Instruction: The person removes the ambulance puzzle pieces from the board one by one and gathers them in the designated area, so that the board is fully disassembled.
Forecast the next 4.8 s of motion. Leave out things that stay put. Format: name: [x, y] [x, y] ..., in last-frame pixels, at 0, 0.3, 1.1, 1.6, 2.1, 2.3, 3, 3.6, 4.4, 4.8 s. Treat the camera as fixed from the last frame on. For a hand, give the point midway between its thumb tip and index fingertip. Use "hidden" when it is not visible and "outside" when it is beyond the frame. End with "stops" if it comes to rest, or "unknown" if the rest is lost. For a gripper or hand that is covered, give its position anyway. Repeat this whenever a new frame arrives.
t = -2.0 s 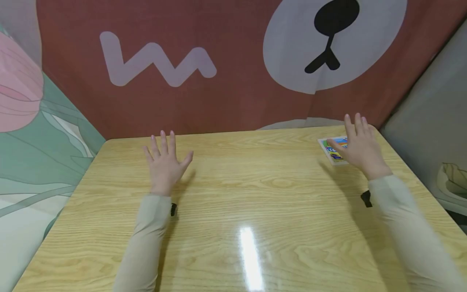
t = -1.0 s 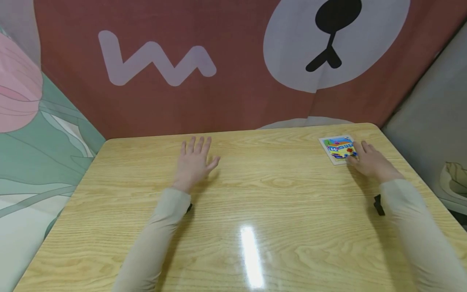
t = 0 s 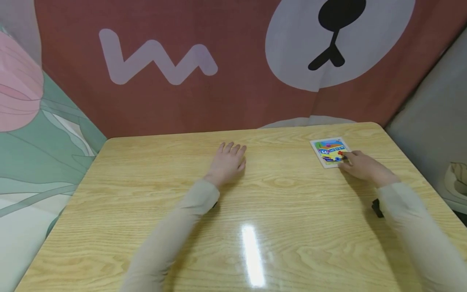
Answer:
white ambulance puzzle board: [332, 152] [326, 153] [312, 153] [306, 156] [297, 159] [293, 159] [280, 164] [271, 167] [260, 170] [259, 170]
green tree puzzle piece: [319, 145] [313, 146] [302, 144] [295, 147] [287, 150] [283, 150] [269, 155] [261, 158] [249, 160] [248, 160]
blue and red puzzle piece: [328, 144] [322, 144] [312, 145] [305, 147] [296, 150] [292, 150] [279, 154] [271, 158] [259, 160] [258, 160]
blue and orange corner puzzle piece: [338, 143] [331, 144] [322, 148] [316, 148] [306, 150] [302, 150] [288, 154] [280, 158] [269, 159] hidden
left hand: [247, 153] [259, 154] [294, 167] [298, 174] [290, 178] [283, 176] [263, 166] [261, 168] [250, 170] [248, 170]
right hand: [344, 158] [337, 160] [323, 164] [317, 163] [310, 164] [306, 165] [293, 168] [284, 171] [270, 173] [267, 170]

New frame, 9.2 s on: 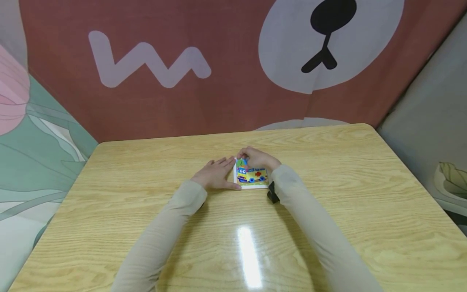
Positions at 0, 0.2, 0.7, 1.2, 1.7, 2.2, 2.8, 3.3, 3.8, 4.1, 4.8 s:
green tree puzzle piece: [242, 163] [242, 163] [242, 163] [242, 162] [242, 162] [242, 160] [255, 152] [268, 148] [278, 148] [280, 148] [283, 152]
right hand: [244, 163] [244, 163] [244, 163] [243, 163] [244, 162] [244, 158] [259, 151] [273, 146] [282, 144] [285, 144] [287, 147]

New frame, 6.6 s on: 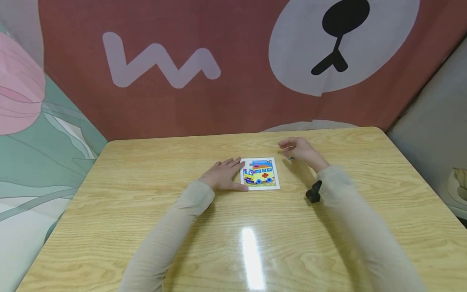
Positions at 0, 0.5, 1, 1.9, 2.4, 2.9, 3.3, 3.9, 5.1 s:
blue and red puzzle piece: [258, 164] [258, 164] [257, 164] [257, 164] [257, 163] [257, 163] [259, 162] [265, 155] [298, 147]
right hand: [283, 149] [262, 161] [257, 165] [257, 165] [258, 164] [257, 165] [260, 163] [268, 156] [304, 145]

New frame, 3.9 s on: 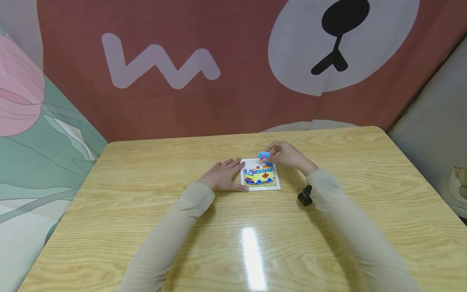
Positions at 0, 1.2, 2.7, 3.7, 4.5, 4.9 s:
blue and red puzzle piece: [265, 156] [298, 147] [307, 152] [310, 152] stops
right hand: [268, 157] [304, 145] [315, 148] [317, 149] stops

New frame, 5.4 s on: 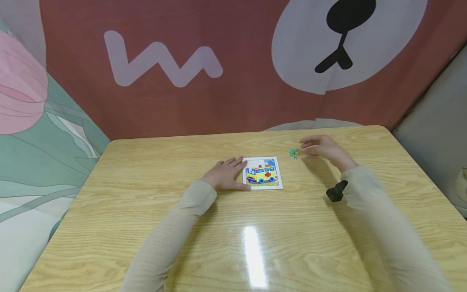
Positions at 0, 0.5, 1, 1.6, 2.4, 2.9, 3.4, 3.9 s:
blue and orange corner puzzle piece: [270, 163] [270, 163] [270, 163] [270, 163] [270, 163] [270, 162] [272, 158] [288, 147]
right hand: [304, 146] [283, 155] [273, 162] [271, 164] [272, 163] [272, 163] [275, 157] [290, 146]

